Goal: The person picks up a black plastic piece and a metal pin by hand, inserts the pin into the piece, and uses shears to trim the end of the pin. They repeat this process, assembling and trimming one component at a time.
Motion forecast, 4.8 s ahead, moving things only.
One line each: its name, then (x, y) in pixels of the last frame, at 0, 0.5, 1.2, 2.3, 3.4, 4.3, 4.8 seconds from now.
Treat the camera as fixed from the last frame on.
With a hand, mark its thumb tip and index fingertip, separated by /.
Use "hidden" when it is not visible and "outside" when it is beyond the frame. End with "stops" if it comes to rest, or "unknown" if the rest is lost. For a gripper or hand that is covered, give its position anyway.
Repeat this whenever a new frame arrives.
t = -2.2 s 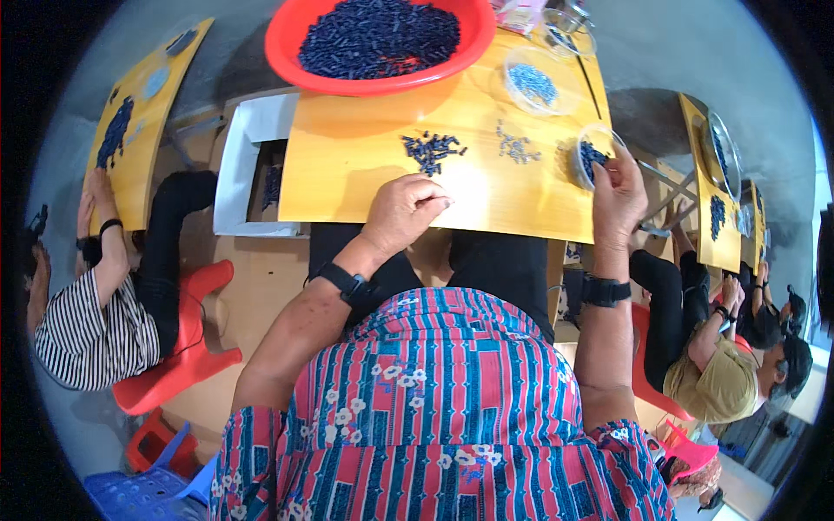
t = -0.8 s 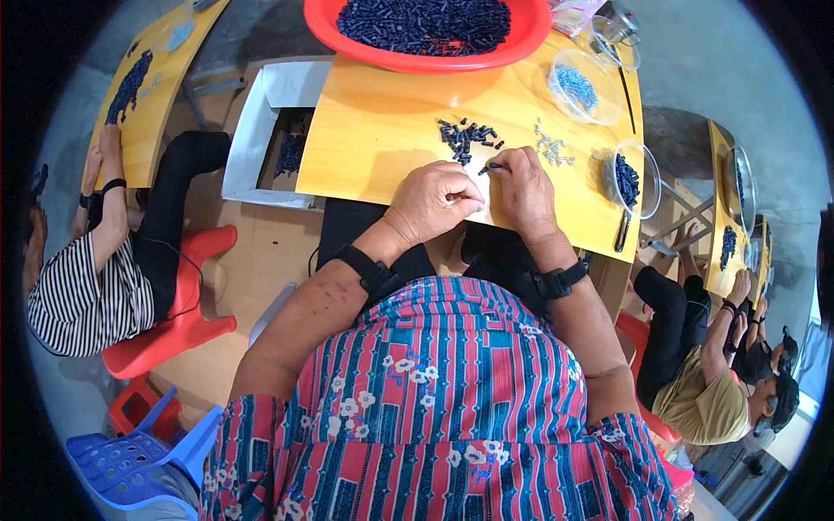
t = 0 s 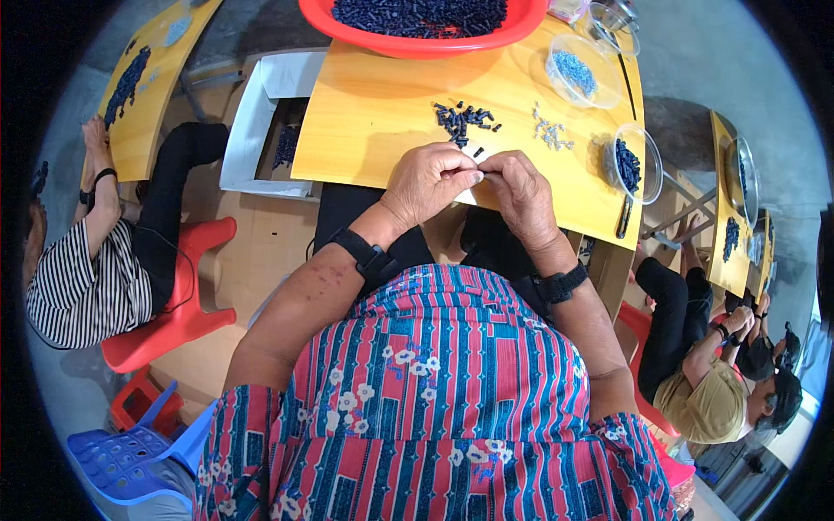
left hand: (478, 179)/(471, 175) (474, 179)/(475, 172) (472, 190)/(469, 181) stops
right hand: (481, 181)/(485, 170) (493, 176)/(489, 165) (487, 185)/(483, 178) (541, 148)/(539, 140) (549, 165)/(550, 157) (542, 164)/(538, 158) (541, 167)/(541, 163)

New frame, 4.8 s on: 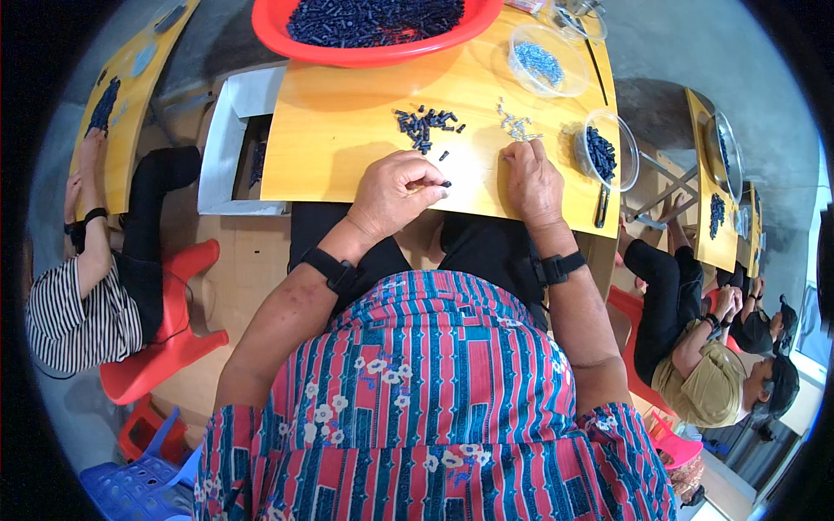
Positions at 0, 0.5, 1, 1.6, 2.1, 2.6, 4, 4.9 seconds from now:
black plastic piece: (443, 155) (443, 155) (443, 155) (443, 155) (443, 155) (443, 155) (443, 155) (460, 171)
small silvery insert: (504, 156) (455, 175) (452, 176) hidden hidden hidden hidden hidden
right hand: (512, 159)/(511, 155) (467, 181)/(463, 168) (463, 184)/(462, 173) (456, 183)/(461, 174) (467, 182)/(460, 173) (467, 180)/(457, 170) (464, 189)/(455, 174) (464, 175)/(464, 171)

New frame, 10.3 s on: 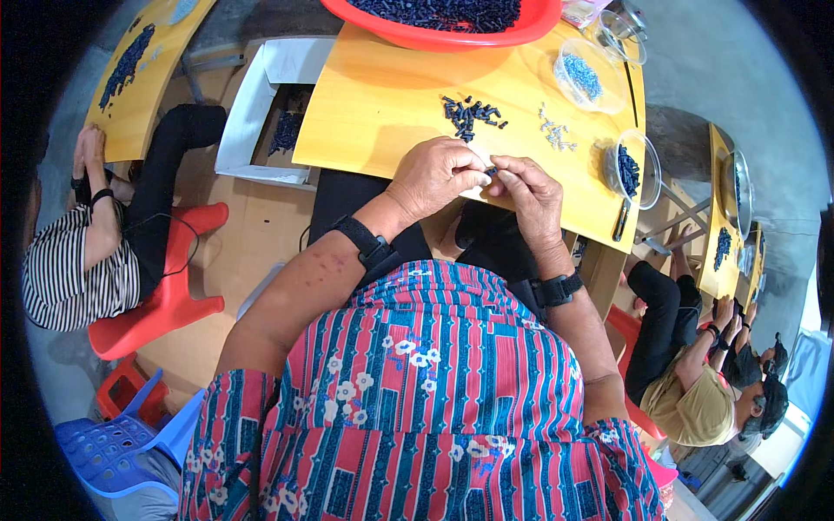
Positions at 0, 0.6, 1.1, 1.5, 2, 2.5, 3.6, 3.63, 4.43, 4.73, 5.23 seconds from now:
black plastic piece: (489, 172) (488, 173) (488, 175) (486, 175) (486, 175) (490, 191) hidden hidden hidden (488, 181) (482, 173)
black plastic piece: (493, 171) (492, 173) (492, 173) (490, 174) (490, 174) (495, 191) hidden hidden hidden (492, 179) (486, 172)
left hand: (480, 178)/(475, 172) (481, 180)/(474, 175) (483, 182)/(476, 177) (481, 182)/(475, 178) (482, 182)/(474, 175) (481, 195)/(479, 187) (487, 197)/(483, 169) (487, 197)/(483, 170) (483, 198)/(477, 182) (484, 191)/(477, 183) (476, 181)/(471, 176)
right hand: (501, 175)/(493, 162) (497, 176)/(489, 167) (497, 178)/(491, 171) (496, 179)/(488, 169) (497, 178)/(487, 166) (504, 145)/(499, 125) (426, 183)/(434, 138) (425, 187)/(432, 139) (440, 177)/(440, 133) (513, 172)/(505, 153) (491, 174)/(478, 163)

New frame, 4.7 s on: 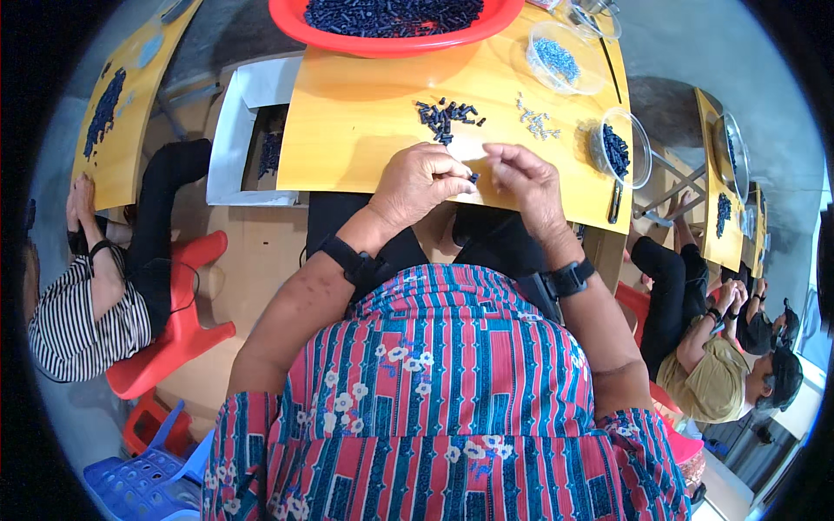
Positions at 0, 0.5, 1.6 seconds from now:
right hand: (497, 166)/(486, 148) (474, 171)/(460, 161) (604, 130)/(602, 124)

